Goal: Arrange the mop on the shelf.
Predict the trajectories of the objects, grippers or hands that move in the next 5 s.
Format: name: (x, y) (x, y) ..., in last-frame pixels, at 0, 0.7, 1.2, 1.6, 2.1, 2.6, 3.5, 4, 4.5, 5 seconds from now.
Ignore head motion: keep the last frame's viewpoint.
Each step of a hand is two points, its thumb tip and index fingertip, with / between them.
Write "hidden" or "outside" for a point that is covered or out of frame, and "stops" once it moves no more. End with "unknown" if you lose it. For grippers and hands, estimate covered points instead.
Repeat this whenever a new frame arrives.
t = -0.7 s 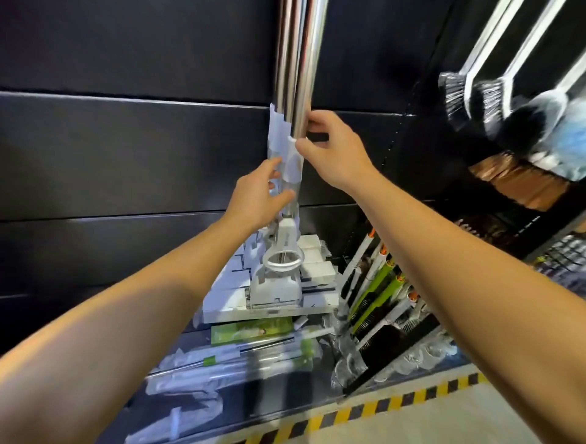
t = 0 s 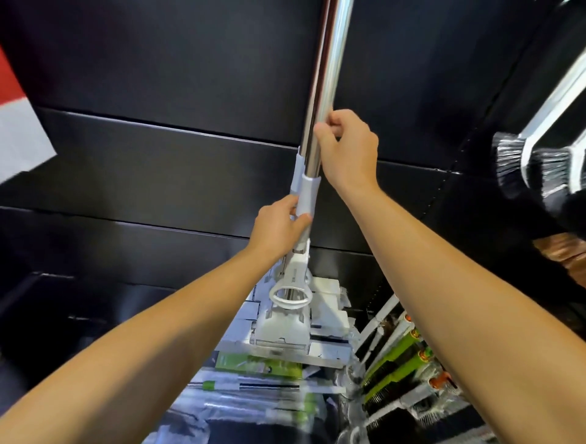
left hand: (308, 213)/(304, 202) (303, 230)/(302, 215) (306, 230)/(300, 208) (304, 236)/(302, 202) (296, 235)/(294, 201) (299, 233)/(293, 190) (302, 238)/(303, 187) (308, 236)/(306, 184) (306, 233)/(305, 182) (305, 230)/(298, 189)
right hand: (321, 123)/(320, 124) (311, 175)/(309, 172) (311, 176)/(314, 166) (306, 178)/(306, 168) (299, 177)/(300, 166) (292, 174)/(303, 157) (296, 180)/(305, 163) (302, 179)/(311, 163) (298, 178)/(308, 160) (306, 184)/(324, 158)

